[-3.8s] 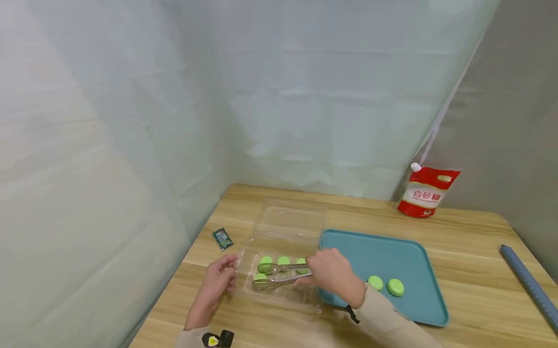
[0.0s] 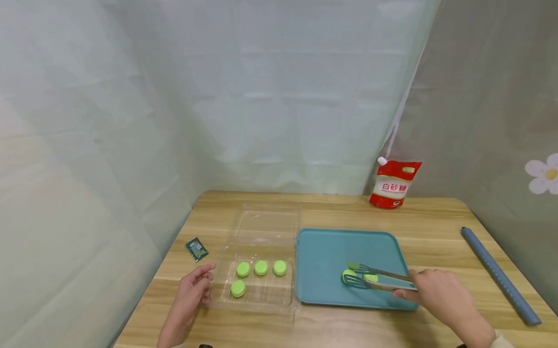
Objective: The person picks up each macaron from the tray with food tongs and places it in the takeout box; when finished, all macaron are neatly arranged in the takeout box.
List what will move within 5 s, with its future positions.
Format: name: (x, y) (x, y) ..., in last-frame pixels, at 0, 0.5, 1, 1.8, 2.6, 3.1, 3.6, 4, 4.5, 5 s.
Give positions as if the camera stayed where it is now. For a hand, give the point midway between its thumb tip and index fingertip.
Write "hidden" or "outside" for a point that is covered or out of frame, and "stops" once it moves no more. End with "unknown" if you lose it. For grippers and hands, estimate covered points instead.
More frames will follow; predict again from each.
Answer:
metal food tongs: (395, 282) (390, 278) (384, 270) (357, 263) (311, 271) (304, 272) (299, 274) (299, 274) (312, 273) (327, 270)
green macaron: (349, 276) (341, 272) (331, 267) (306, 264) (267, 277) (261, 281) (259, 285) stops
right hand: (398, 296) (393, 293) (386, 286) (362, 279) (314, 282) (306, 285) (299, 285) (300, 287) (311, 286) (326, 284)

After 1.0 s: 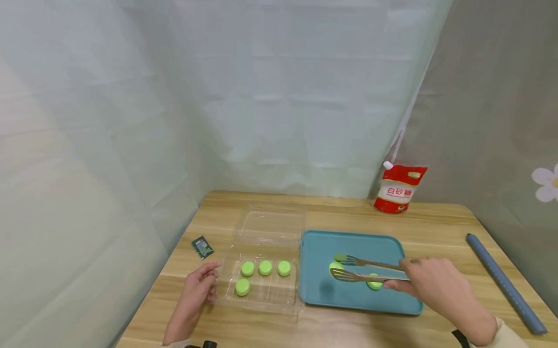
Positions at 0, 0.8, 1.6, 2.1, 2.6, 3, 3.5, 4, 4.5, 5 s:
metal food tongs: (388, 273) (362, 265) (316, 271) (309, 273) (303, 274) (304, 274) (316, 273) (331, 271) (355, 272) (378, 276)
green macaron: (336, 268) (311, 264) (271, 276) (265, 280) (263, 284) stops
right hand: (390, 288) (367, 281) (319, 283) (310, 285) (303, 285) (304, 287) (315, 286) (331, 285) (353, 285) (378, 292)

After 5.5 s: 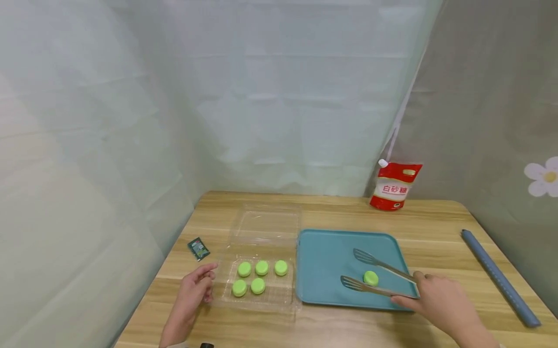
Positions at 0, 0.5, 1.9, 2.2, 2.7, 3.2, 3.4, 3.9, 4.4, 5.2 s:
metal food tongs: (395, 282) (411, 289) (404, 287) (394, 283) (378, 276) (360, 271) (348, 269) (327, 267) (309, 268) (299, 269)
green macaron: (371, 278) (371, 278) (358, 273) (347, 268) (328, 262) (309, 263) (297, 263) (281, 268) (277, 277) (277, 286)
right hand: (396, 297) (413, 305) (410, 305) (398, 298) (383, 292) (363, 287) (350, 286) (331, 281) (315, 278) (301, 277)

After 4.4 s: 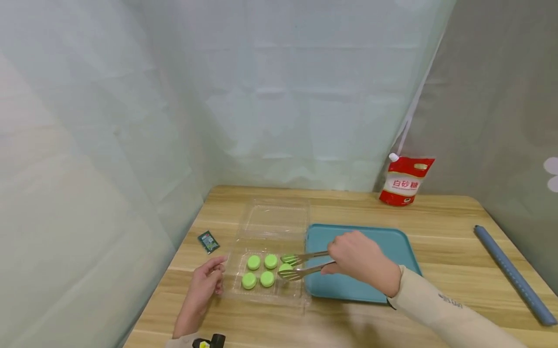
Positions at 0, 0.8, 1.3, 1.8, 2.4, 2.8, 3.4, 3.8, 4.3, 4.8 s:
metal food tongs: (318, 262) (307, 263) (310, 262) (327, 249) (350, 240) (371, 236) (394, 234) (408, 232) (429, 236) (448, 250)
right hand: (324, 273) (310, 271) (313, 270) (332, 265) (349, 256) (371, 253) (396, 254) (408, 252) (429, 256) (446, 268)

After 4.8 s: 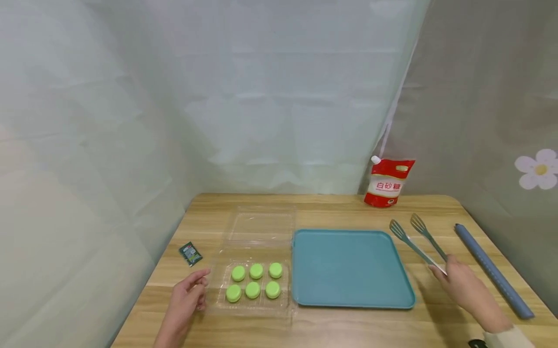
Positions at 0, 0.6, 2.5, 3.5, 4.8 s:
metal food tongs: (432, 250) (446, 263) (443, 273) (448, 279) (448, 279)
right hand: (430, 269) (446, 276) (444, 285) (399, 225) (331, 212)

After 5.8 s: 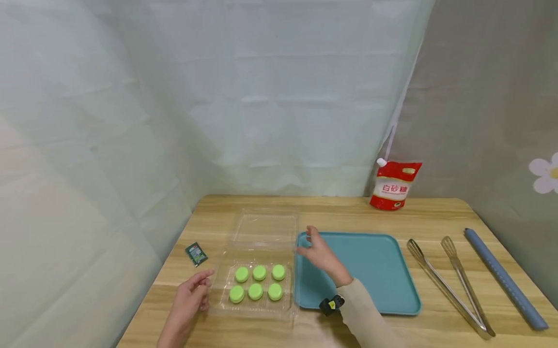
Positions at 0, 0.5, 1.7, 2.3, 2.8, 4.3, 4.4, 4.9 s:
clear plastic hinged takeout box: (260, 261) (260, 260) (259, 258) (253, 271) (253, 276) stops
right hand: (291, 237) (290, 237) (293, 231) (289, 245) (288, 273) (288, 306) (287, 307) (284, 321)

